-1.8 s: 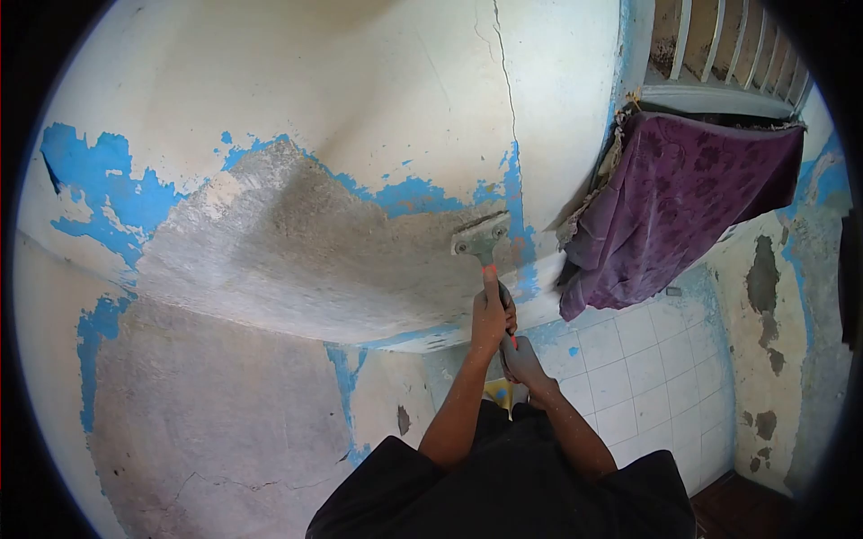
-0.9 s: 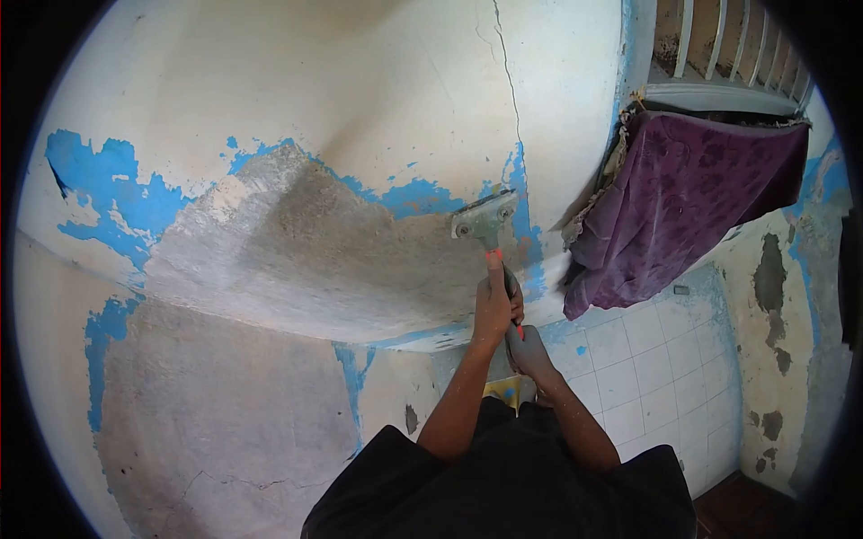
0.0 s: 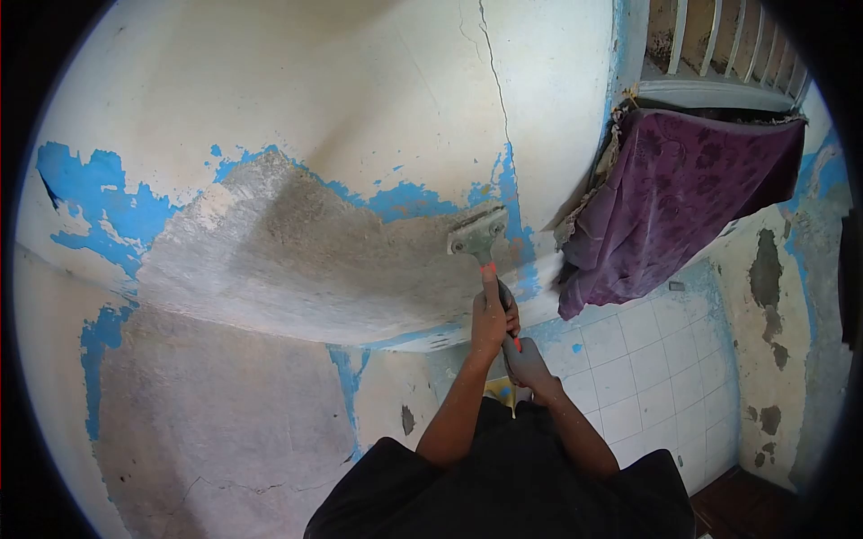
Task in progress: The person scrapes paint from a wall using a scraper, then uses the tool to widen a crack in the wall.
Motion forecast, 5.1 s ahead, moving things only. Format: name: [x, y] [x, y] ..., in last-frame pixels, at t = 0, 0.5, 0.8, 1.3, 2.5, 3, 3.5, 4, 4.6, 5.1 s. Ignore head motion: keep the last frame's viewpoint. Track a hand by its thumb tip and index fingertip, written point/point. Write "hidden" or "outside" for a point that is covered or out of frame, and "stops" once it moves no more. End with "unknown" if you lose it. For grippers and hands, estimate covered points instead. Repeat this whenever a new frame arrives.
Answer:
paint scraper with orange and black handle: [488, 269] [491, 259] [492, 262] [488, 270] [490, 236] [487, 276] [488, 281] [468, 268] [463, 260] [463, 257]
left hand: [483, 268]/[502, 306] [485, 264]/[504, 303] [486, 267]/[504, 305] [485, 271]/[501, 310] [483, 245]/[505, 287] [487, 279]/[500, 313] [489, 297]/[495, 290] [457, 272]/[483, 279] [454, 266]/[477, 276] [455, 262]/[479, 271]
right hand: [500, 334]/[508, 359] [501, 332]/[509, 361] [502, 332]/[510, 361] [499, 336]/[507, 365] [502, 310]/[511, 344] [497, 341]/[504, 366] [470, 352]/[450, 362] [433, 344]/[402, 366] [422, 335]/[385, 353] [416, 328]/[379, 348]

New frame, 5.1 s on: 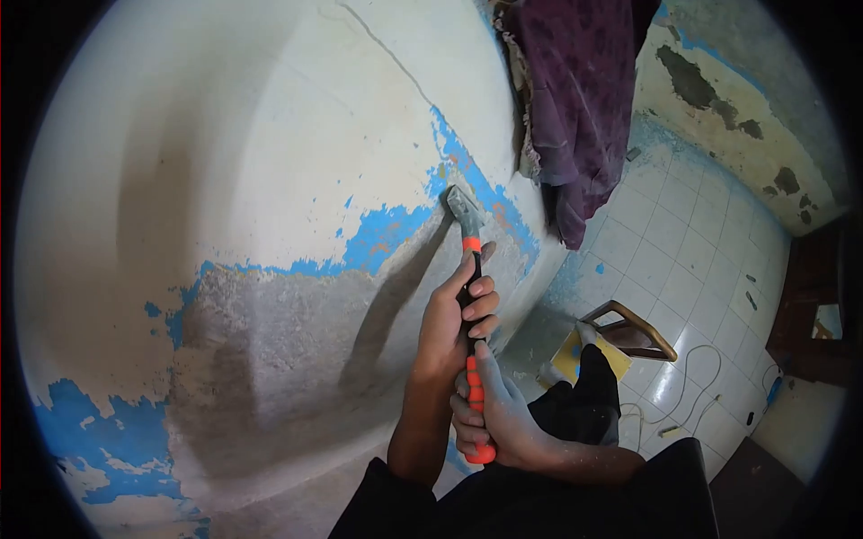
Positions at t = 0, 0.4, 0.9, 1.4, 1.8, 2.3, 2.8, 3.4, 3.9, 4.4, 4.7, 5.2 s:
paint scraper with orange and black handle: [471, 245] [475, 233] [467, 233] [467, 222] [464, 244] [470, 258] [497, 239] [521, 244] [524, 234] [519, 235] [509, 227] [529, 252]
left hand: [467, 256]/[493, 250] [467, 243]/[494, 243] [462, 246]/[489, 242] [464, 227]/[493, 221] [463, 246]/[489, 239] [466, 268]/[492, 261] [494, 247]/[513, 248] [544, 227]/[536, 254] [546, 210]/[541, 238] [542, 209]/[540, 236] [538, 206]/[535, 235] [552, 234]/[549, 256]
right hand: [483, 346]/[463, 394] [484, 331]/[460, 381] [480, 347]/[460, 399] [480, 329]/[459, 379] [476, 342]/[462, 386] [475, 354]/[469, 396] [496, 321]/[491, 357] [544, 299]/[550, 303] [562, 281]/[564, 278] [565, 271]/[566, 266] [560, 262]/[563, 258] [577, 290]/[579, 288]

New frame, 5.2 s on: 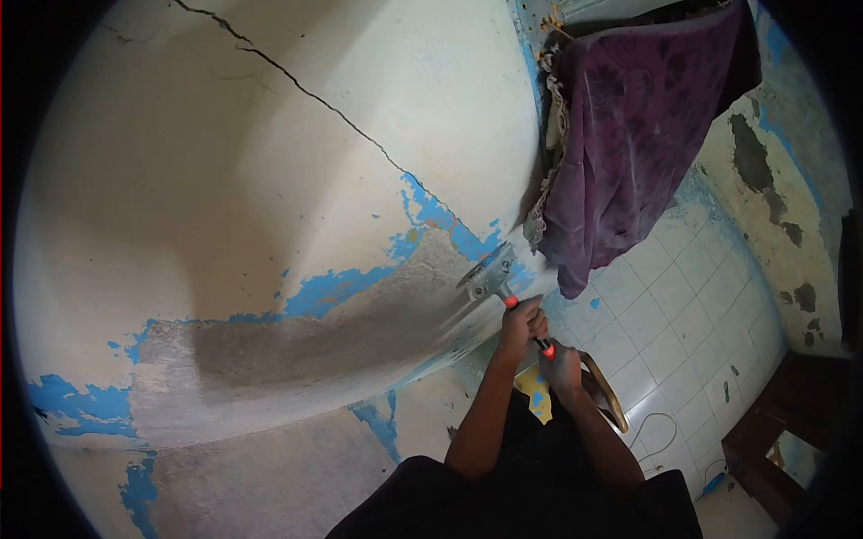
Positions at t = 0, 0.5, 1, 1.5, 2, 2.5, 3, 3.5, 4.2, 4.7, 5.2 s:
paint scraper with orange and black handle: [510, 302] [509, 301] [488, 285] [502, 286] [502, 284] [497, 279] [457, 233] [468, 258] [482, 262] [504, 290] [486, 283]
left hand: [537, 298]/[524, 321] [535, 295]/[520, 318] [521, 276]/[507, 305] [535, 280]/[520, 309] stops
right hand: [545, 352]/[549, 350] [541, 349]/[545, 347] [526, 335]/[530, 327] [541, 341]/[548, 339] [544, 339]/[548, 335] [547, 337]/[552, 332] [530, 320]/[537, 311] [522, 325]/[529, 319] [535, 328]/[541, 322] [554, 345]/[559, 344] [538, 338]/[544, 333]

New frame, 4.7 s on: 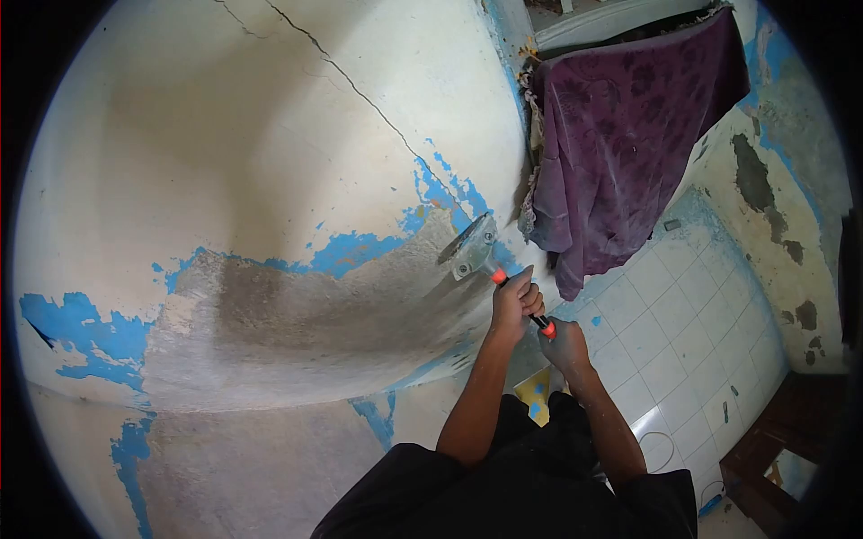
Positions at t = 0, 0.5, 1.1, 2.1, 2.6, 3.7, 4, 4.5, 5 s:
paint scraper with orange and black handle: [499, 276] [483, 268] [486, 267] [496, 282] [496, 277] [492, 269] [499, 287] stops
right hand: [544, 332]/[549, 332] [529, 324]/[535, 320] [530, 323]/[534, 324] [530, 335]/[535, 336] [531, 323]/[535, 322] [525, 320]/[528, 316] [528, 337]/[532, 335] [529, 324]/[532, 322] [527, 329]/[530, 327]

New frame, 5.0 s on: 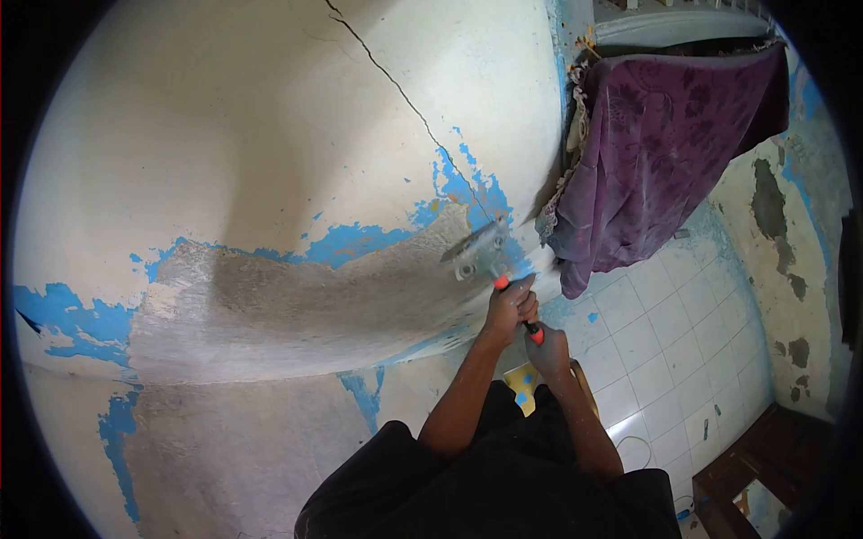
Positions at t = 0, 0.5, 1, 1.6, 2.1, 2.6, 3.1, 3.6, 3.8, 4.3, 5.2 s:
paint scraper with orange and black handle: [502, 282] [479, 272] [495, 295] [485, 290] [500, 306] [498, 291] [484, 281] [487, 292] stops
left hand: [527, 274]/[515, 298] [510, 274]/[499, 297] [520, 290]/[507, 314] [514, 288]/[500, 310] [524, 306]/[514, 324] [524, 288]/[511, 309] [515, 280]/[502, 305] [516, 292]/[499, 314] [516, 288]/[498, 309] [509, 299]/[492, 319] [510, 292]/[493, 313]
right hand: [529, 332]/[533, 329] [517, 328]/[520, 325] [523, 350]/[527, 348] [520, 339]/[525, 338] [525, 354]/[530, 355] [522, 338]/[526, 340] [513, 341]/[518, 342] [510, 352]/[517, 355] [506, 349]/[511, 352] [502, 357]/[508, 359] [508, 352]/[512, 353]

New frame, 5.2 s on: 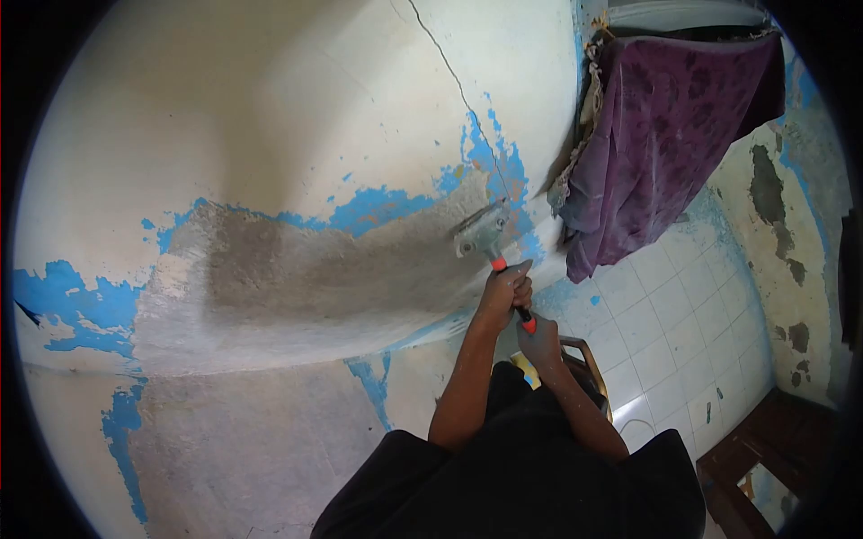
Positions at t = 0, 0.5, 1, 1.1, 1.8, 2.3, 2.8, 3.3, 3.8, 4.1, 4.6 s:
paint scraper with orange and black handle: [498, 264] [498, 257] [496, 268] [496, 263] [495, 270] [503, 277] [501, 272] [502, 271] [518, 272] [517, 255] [508, 255]
left hand: [526, 262]/[510, 284] [526, 256]/[510, 278] [523, 265]/[509, 286] [524, 261]/[509, 282] [520, 267]/[507, 290] [528, 263]/[516, 286] [528, 254]/[518, 279] [529, 254]/[517, 278] [542, 258]/[531, 280] [545, 241]/[533, 267] [536, 243]/[524, 267]
right hand: [522, 326]/[526, 328] [519, 318]/[525, 322] [517, 324]/[523, 325] [519, 321]/[524, 321] [518, 328]/[525, 328] [524, 337]/[531, 335] [532, 323]/[538, 317] [533, 324]/[536, 319] [544, 325]/[550, 322] [553, 311]/[558, 312] [546, 306]/[550, 307]

